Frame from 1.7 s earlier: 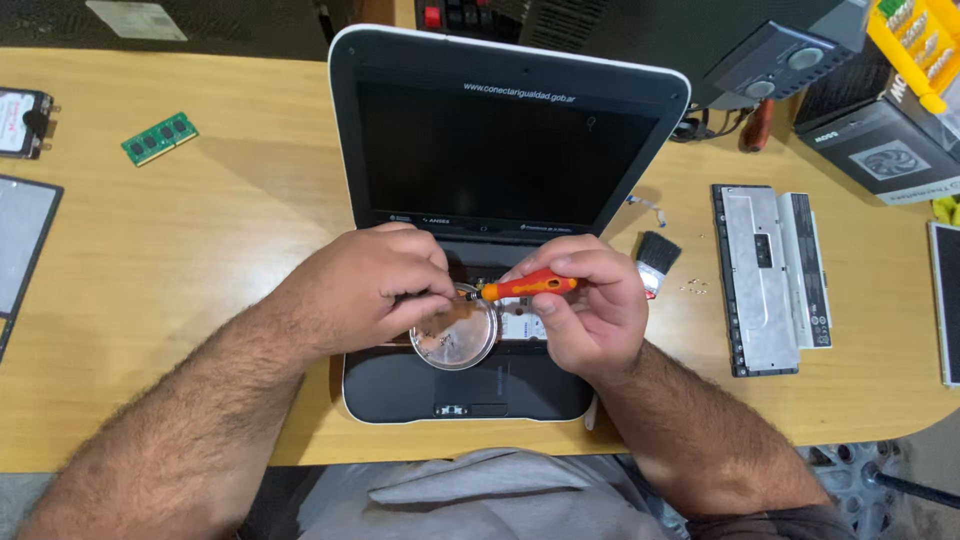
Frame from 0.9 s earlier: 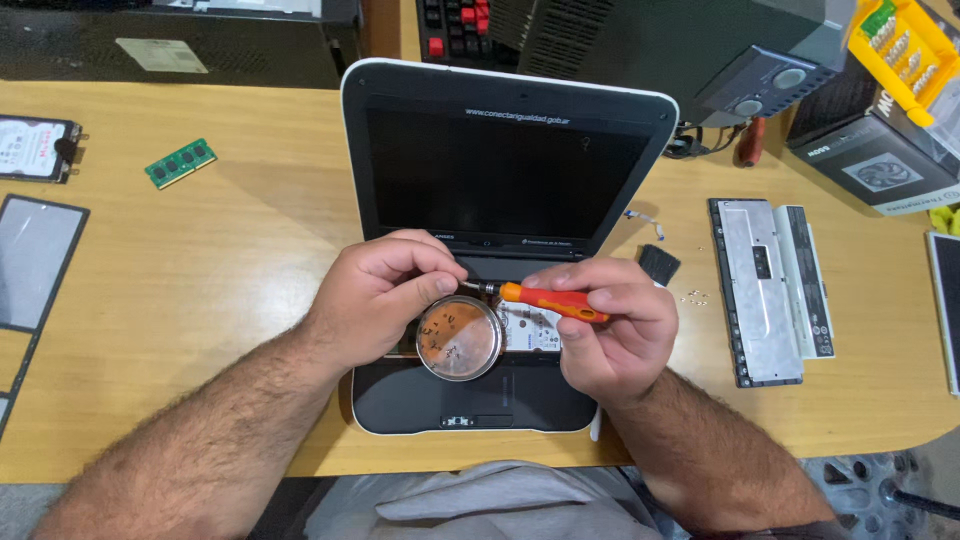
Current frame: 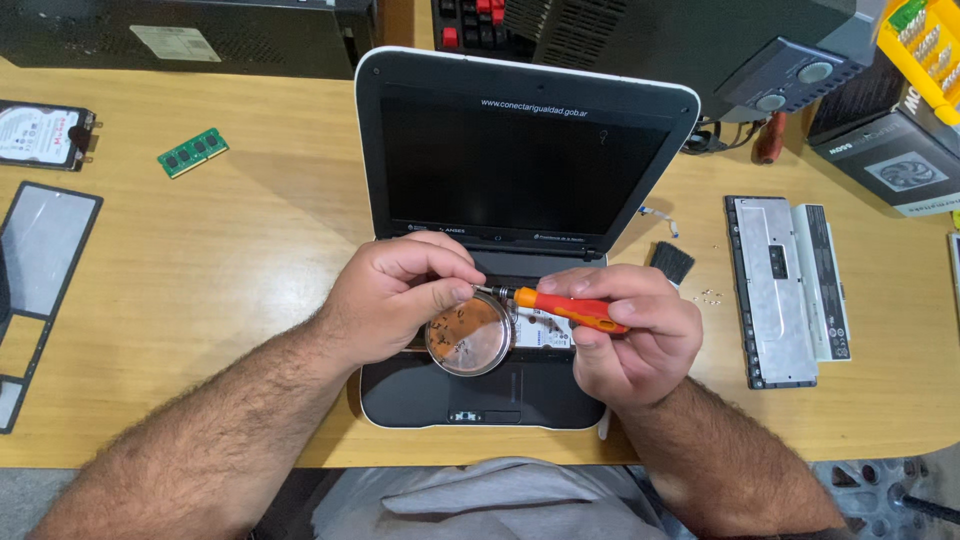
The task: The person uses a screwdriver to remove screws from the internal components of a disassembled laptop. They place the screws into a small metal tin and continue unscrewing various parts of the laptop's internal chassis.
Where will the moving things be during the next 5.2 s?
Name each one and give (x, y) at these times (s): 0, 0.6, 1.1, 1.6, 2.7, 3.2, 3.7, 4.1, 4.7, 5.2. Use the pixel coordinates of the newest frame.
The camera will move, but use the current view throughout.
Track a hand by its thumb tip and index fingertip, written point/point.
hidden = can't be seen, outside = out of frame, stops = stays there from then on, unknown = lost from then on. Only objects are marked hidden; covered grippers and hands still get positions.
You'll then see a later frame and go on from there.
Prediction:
red and orange screwdriver: (561, 306) (561, 316) (585, 313) (641, 289) (624, 288) (621, 291) (618, 296) (619, 293) (613, 293) (621, 289)
left hand: (473, 287)/(478, 285) (485, 302)/(488, 297) (486, 315)/(478, 276) (369, 178)/(334, 143) (406, 203)/(384, 171) (406, 204)/(386, 174) (406, 203)/(385, 174) (408, 205)/(389, 175) (410, 205)/(394, 173) (408, 203)/(386, 163)
right hand: (584, 333)/(623, 312) (581, 341)/(619, 316) (605, 340)/(643, 311) (651, 291)/(676, 271) (629, 293)/(648, 271) (629, 295)/(646, 281) (612, 313)/(637, 285) (622, 304)/(643, 287) (631, 302)/(637, 286) (639, 298)/(639, 289)

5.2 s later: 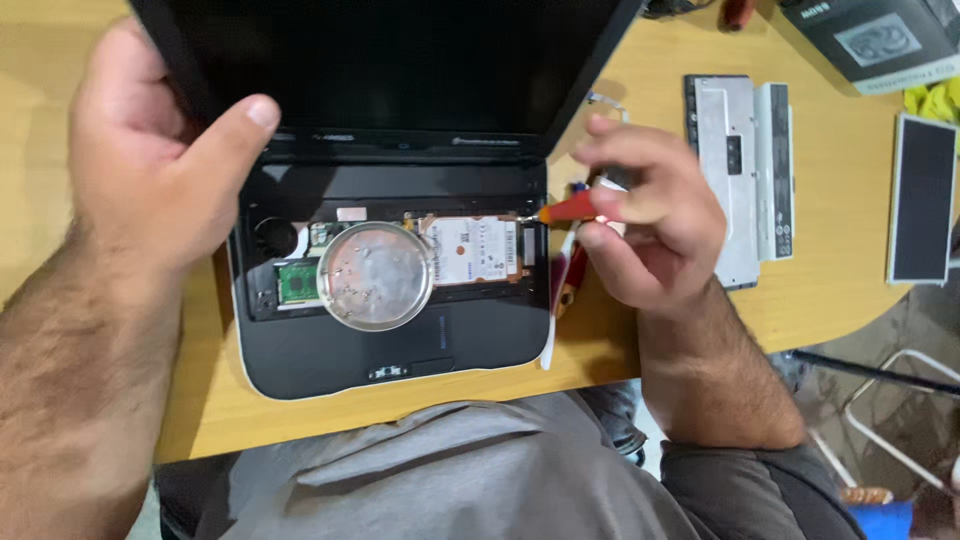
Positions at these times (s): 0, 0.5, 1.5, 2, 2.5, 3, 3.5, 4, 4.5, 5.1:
left hand: (263, 97)/(208, 28) (252, 98)/(205, 27) (261, 100)/(211, 35) (273, 105)/(228, 46) (276, 105)/(235, 33) (279, 108)/(243, 50) (283, 108)/(247, 51) (279, 106)/(242, 45) (279, 108)/(233, 45) (214, 67)/outside
right hand: (592, 219)/(593, 208) (560, 217)/(608, 213) (549, 215)/(618, 218) (582, 206)/(594, 202) (564, 217)/(610, 196) (591, 211)/(599, 185) (583, 214)/(594, 190) (559, 222)/(614, 215) (591, 221)/(627, 195) (626, 209)/(665, 192)

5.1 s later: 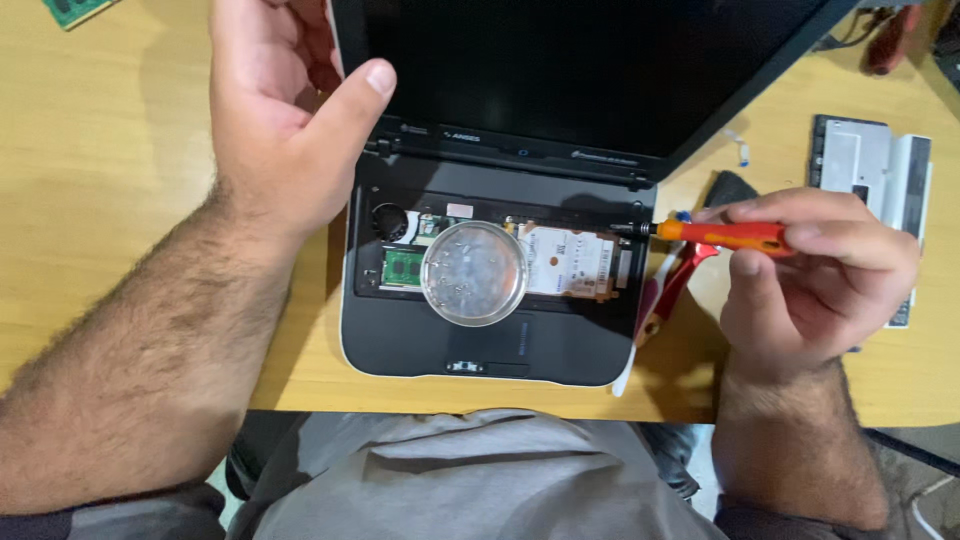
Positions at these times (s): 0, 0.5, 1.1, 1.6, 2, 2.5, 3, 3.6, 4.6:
red and orange screwdriver: (708, 234) (666, 254) (559, 265) (568, 267) (524, 276) (518, 269) (519, 267) (534, 262) (574, 264)
left hand: (384, 58)/outside (344, 42)/(276, 15) (440, 158)/(437, 157) (426, 281)/(458, 228) (428, 284)/(463, 242) (428, 285)/(447, 255) (426, 278)/(441, 257) (430, 277)/(465, 264) (464, 272)/(468, 258)
right hand: (751, 248)/(802, 237) (696, 270)/(727, 273) (583, 287)/(630, 280) (588, 299)/(617, 289) (542, 307)/(561, 295) (530, 297)/(548, 285) (535, 294)/(554, 290) (555, 284)/(577, 285) (604, 282)/(655, 283)

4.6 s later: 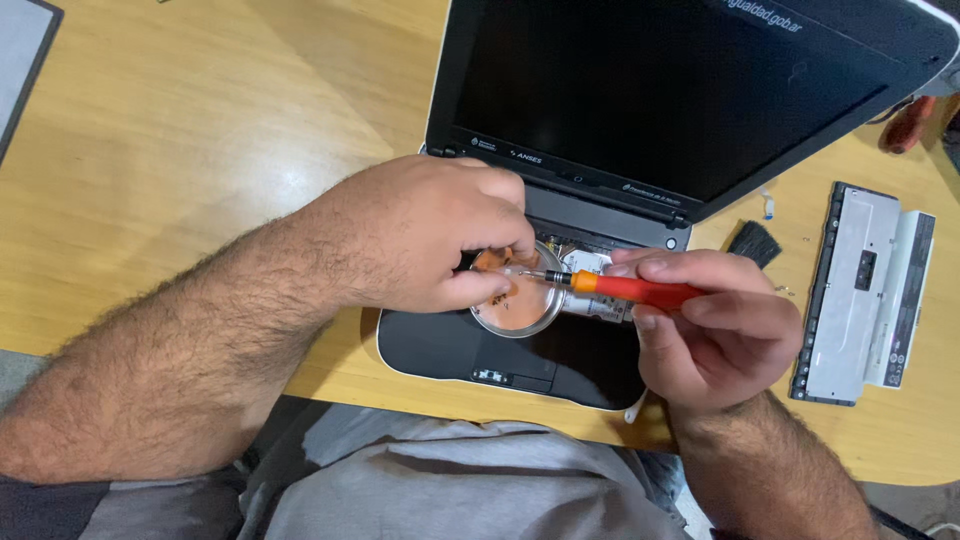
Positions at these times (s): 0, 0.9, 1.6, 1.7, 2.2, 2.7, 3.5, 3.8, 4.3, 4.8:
red and orange screwdriver: (622, 288) (629, 292) (626, 316) (625, 315) (626, 318) (781, 306) (704, 333) stops
left hand: (510, 284)/(514, 270) (518, 267)/(516, 275) (520, 281)/(520, 286) (515, 281)/(513, 287) (513, 285)/(517, 286) (489, 167)/(479, 136) (423, 50)/(415, 19) (425, 51)/(416, 34) (435, 59)/(421, 35) (440, 70)/(440, 30)
right hand: (649, 309)/(701, 315) (653, 317)/(701, 322) (643, 369)/(704, 351) (642, 353)/(700, 339) (633, 351)/(684, 347) (809, 314)/(874, 305) (698, 340)/(720, 322) (699, 334)/(727, 323) (703, 340)/(722, 323) (715, 352)/(726, 329)

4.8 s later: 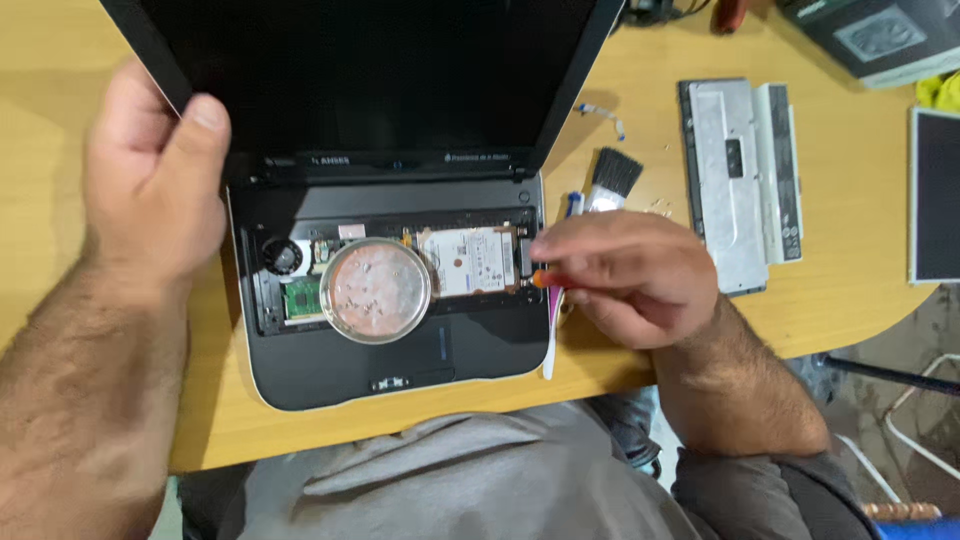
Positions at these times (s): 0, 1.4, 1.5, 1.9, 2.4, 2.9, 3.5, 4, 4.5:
left hand: (208, 103)/(200, 61) (222, 109)/(215, 75) (218, 108)/(217, 69) (215, 111)/(205, 77) (208, 115)/(207, 61) (217, 115)/(207, 76) (219, 111)/(209, 71) (223, 110)/(214, 68) (221, 111)/(213, 64)
right hand: (576, 292)/(564, 270) (546, 311)/(596, 296) (567, 312)/(595, 288) (580, 294)/(585, 301) (547, 314)/(585, 296) (585, 295)/(595, 298) (542, 305)/(596, 296) (551, 299)/(590, 283) (544, 305)/(591, 298)

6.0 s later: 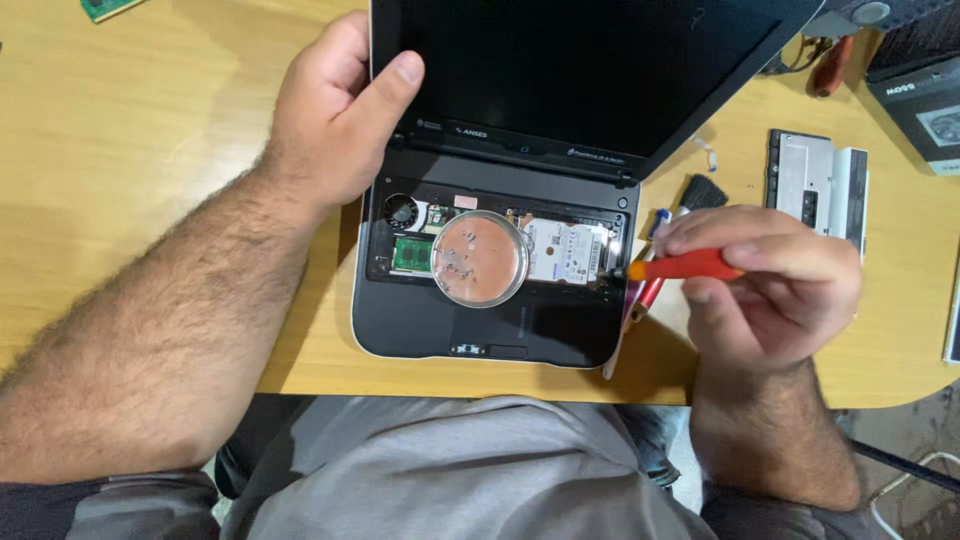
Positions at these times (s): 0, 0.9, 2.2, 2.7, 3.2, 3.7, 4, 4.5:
red and orange screwdriver: (675, 267) (566, 249) (538, 248) (568, 246) (577, 245) (601, 241) (593, 242) (592, 241)
small round metal tin: (480, 258) (480, 258) (480, 258) (455, 272) stops
left hand: (411, 61)/(407, 59) (443, 199)/(478, 171) (441, 239)/(465, 238) (470, 269)/(480, 241) (479, 255)/(477, 260) (488, 217)/(499, 212) (483, 197)/(494, 189) (485, 204)/(490, 186)
right hand: (701, 281)/(741, 254) (600, 268)/(620, 251) (559, 268)/(573, 250) (619, 258)/(641, 250) (611, 266)/(641, 246) (623, 273)/(671, 253) (598, 274)/(654, 271) (591, 278)/(647, 274)

